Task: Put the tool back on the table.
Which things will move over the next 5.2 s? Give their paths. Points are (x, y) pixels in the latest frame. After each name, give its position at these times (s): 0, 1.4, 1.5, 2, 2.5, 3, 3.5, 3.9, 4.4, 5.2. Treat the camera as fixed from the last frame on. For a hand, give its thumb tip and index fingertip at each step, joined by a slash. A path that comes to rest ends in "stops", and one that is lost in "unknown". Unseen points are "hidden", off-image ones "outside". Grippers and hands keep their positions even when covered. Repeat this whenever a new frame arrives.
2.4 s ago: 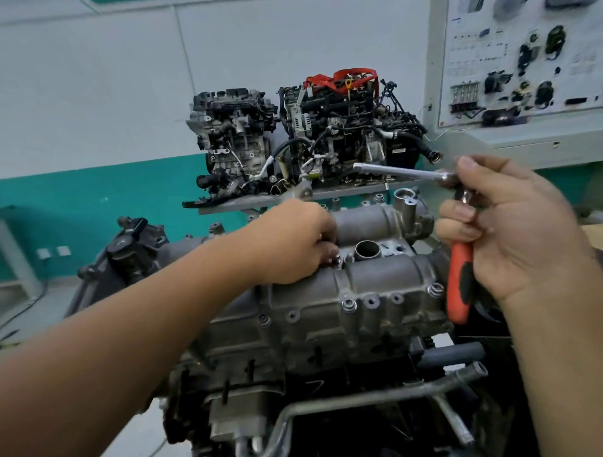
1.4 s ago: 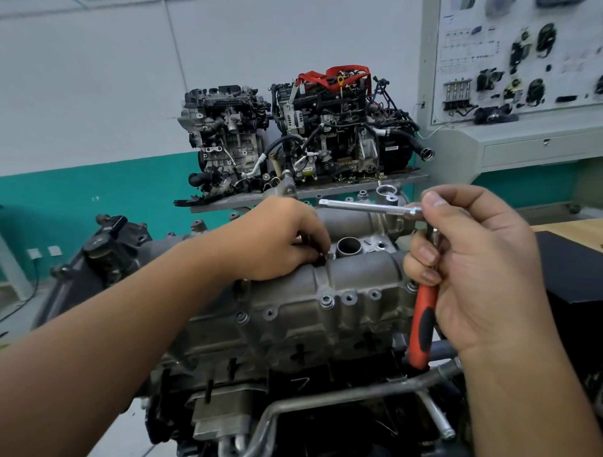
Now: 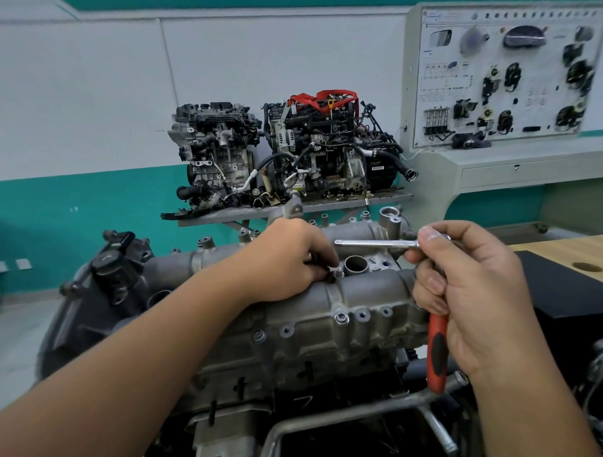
red-handled ratchet wrench with extension bar: (438, 318) (440, 258) (441, 257) (435, 267) (435, 268) (437, 267) (438, 266) (438, 267) (438, 266) (421, 266)
left hand: (324, 271)/(339, 265) (340, 270)/(336, 268) (340, 270)/(338, 267) (336, 270)/(338, 264) (330, 274)/(334, 265) (337, 268)/(336, 261) (318, 265)/(338, 260) (314, 267)/(338, 265) (332, 273)/(330, 265) (279, 248)/(289, 220)
right hand: (421, 235)/(425, 242) (391, 203)/(398, 207) (394, 200)/(402, 206) (384, 212)/(388, 210) (384, 211)/(382, 209) (388, 209)/(390, 207) (390, 209)/(395, 210) (389, 209)/(394, 210) (391, 209)/(394, 207) (368, 211)/(369, 206)

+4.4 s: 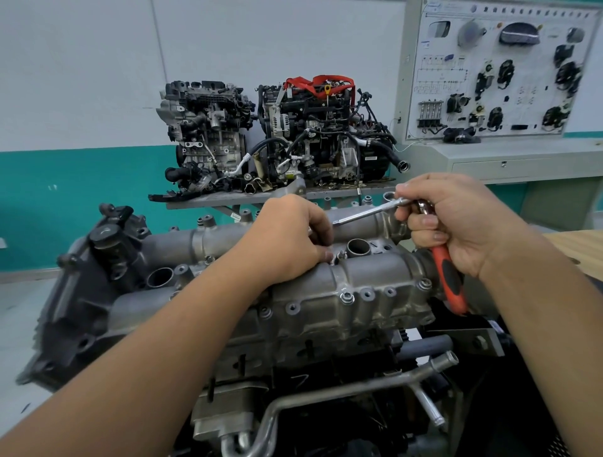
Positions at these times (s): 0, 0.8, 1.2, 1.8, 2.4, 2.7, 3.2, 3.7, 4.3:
red-handled ratchet wrench with extension bar: (439, 251) (423, 250) (421, 261) (419, 261) (411, 258) (416, 268) (420, 268) (419, 274) (418, 264)
chrome deep socket: hidden (274, 196) (250, 199) (248, 201) (255, 206) (258, 209) (264, 214) (263, 217) hidden
small steel bolt: hidden hidden (282, 194) (284, 199) (301, 198) (296, 200) (308, 197) (311, 200) (302, 213)
left hand: (334, 255)/(334, 246) (283, 229)/(294, 200) (278, 194)/(274, 187) (277, 183)/(283, 193) (288, 186)/(295, 187) (285, 188)/(289, 188) (310, 206)/(303, 184) (315, 208)/(306, 186) (298, 194)/(299, 203)
right hand: (395, 193)/(398, 192) (373, 195)/(375, 189) (336, 213)/(350, 218) (324, 250)/(311, 249) (322, 253)/(315, 253) (343, 239)/(317, 254) (333, 242)/(315, 254) (339, 238)/(312, 255) (334, 248)/(316, 257)

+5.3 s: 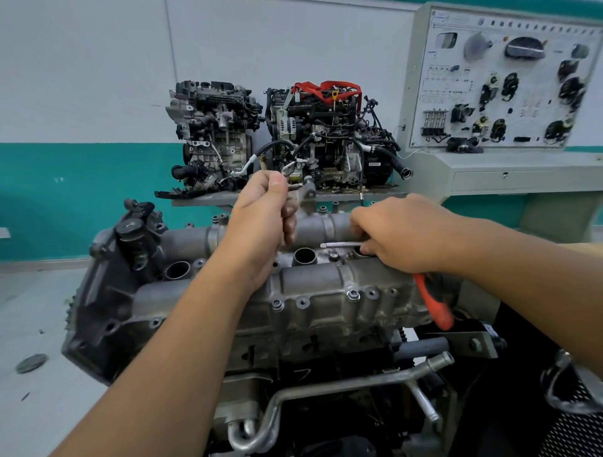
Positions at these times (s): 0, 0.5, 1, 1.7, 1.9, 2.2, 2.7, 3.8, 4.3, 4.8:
red-handled ratchet wrench with extension bar: (419, 278) (462, 328) outside outside outside outside outside outside outside (404, 395)
chrome deep socket: hidden (322, 230) (332, 290) (354, 358) (318, 373) (329, 380) (325, 390) (344, 415) (350, 408) (229, 321)
small steel bolt: (293, 187) (280, 189) (330, 259) (341, 347) (337, 350) (330, 355) (318, 362) (345, 387) hidden hidden
left hand: (279, 179)/(287, 196) (263, 190)/(294, 201) (314, 255)/(350, 256) (318, 334)/(337, 347) (291, 348)/(308, 357) (310, 345)/(325, 361) (298, 347)/(317, 360) (333, 353)/(344, 374) (312, 377)/(327, 361) (194, 334)/(202, 310)
right hand: (357, 240)/(364, 234) (348, 215)/(368, 232) (333, 319)/(341, 326) (344, 382)/(347, 433) (327, 416)/(351, 431) (389, 404)/(370, 397) (419, 449)/(419, 414) (396, 452)/outside outside/(448, 446) (302, 315)/(322, 281)

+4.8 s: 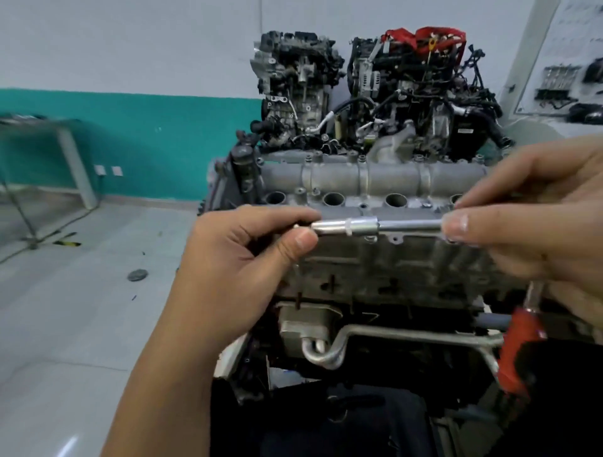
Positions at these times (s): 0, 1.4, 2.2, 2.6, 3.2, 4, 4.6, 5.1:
red-handled ratchet wrench with extension bar: (528, 314) (346, 167) (348, 165) (350, 167) (352, 169) (357, 170) stops
chrome deep socket: (345, 227) (278, 76) (282, 88) (283, 93) (280, 102) (275, 112) stops
left hand: (310, 236)/(322, 215) (268, 179)/(254, 167) (266, 182)/(250, 175) (264, 187)/(244, 179) (256, 179)/(235, 178) (261, 166)/(240, 166) (248, 170)/(243, 171) (246, 174)/(246, 172)
right hand: (423, 226)/(440, 204) (329, 102)/(345, 100) (332, 107)/(347, 103) (332, 111)/(342, 106) (331, 116)/(342, 106) (329, 119)/(339, 113) stops

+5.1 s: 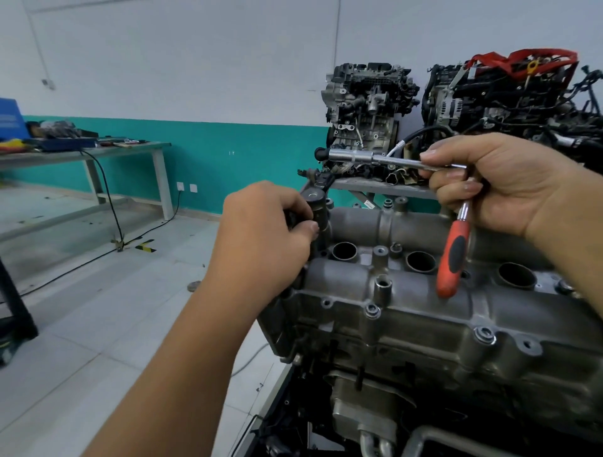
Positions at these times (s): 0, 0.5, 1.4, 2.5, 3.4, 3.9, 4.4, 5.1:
red-handled ratchet wrench with extension bar: (461, 227) (459, 241) (513, 134) hidden (319, 69) (349, 82) (292, 74) (326, 108)
chrome deep socket: (351, 155) (319, 175) (319, 212) (307, 202) hidden hidden hidden hidden
left hand: (314, 221)/(314, 219) (304, 222)/(316, 219) (308, 221)/(315, 214) (327, 212)/(302, 213) (309, 143)/(307, 151) (290, 132)/(282, 162) (295, 140)/(281, 119) (288, 136)/(289, 133)
right hand: (420, 162)/(444, 152) (403, 175)/(408, 162) (370, 153)/(364, 123) (294, 152)/(276, 124) (323, 99)/(332, 83) (312, 124)/(323, 108) (310, 118)/(321, 106) (296, 135)/(311, 116)

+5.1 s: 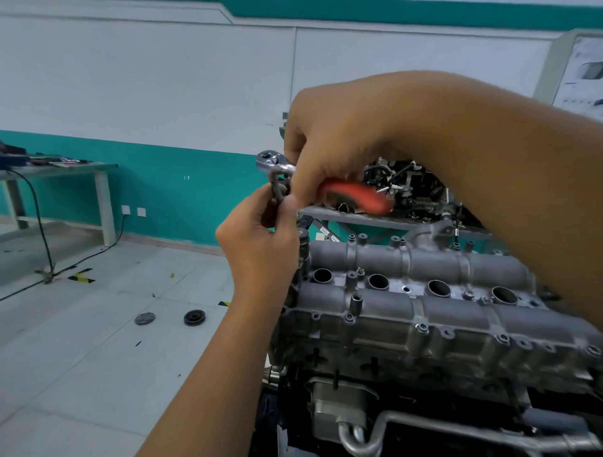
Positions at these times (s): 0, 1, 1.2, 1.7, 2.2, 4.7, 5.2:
red-handled ratchet wrench with extension bar: (325, 187) (309, 154) (325, 187) (308, 151) (313, 190) hidden (346, 190)
left hand: (290, 195)/(290, 193) (300, 194)/(303, 191) (295, 195)/(298, 197) (297, 193)/(302, 201) (292, 194)/(293, 215) (290, 193)/(300, 191) (289, 197)/(282, 177)
right hand: (304, 201)/(315, 190) (321, 154)/(309, 151) (316, 199)/(311, 184) (321, 151)/(314, 155) (286, 197)/(304, 184) unknown

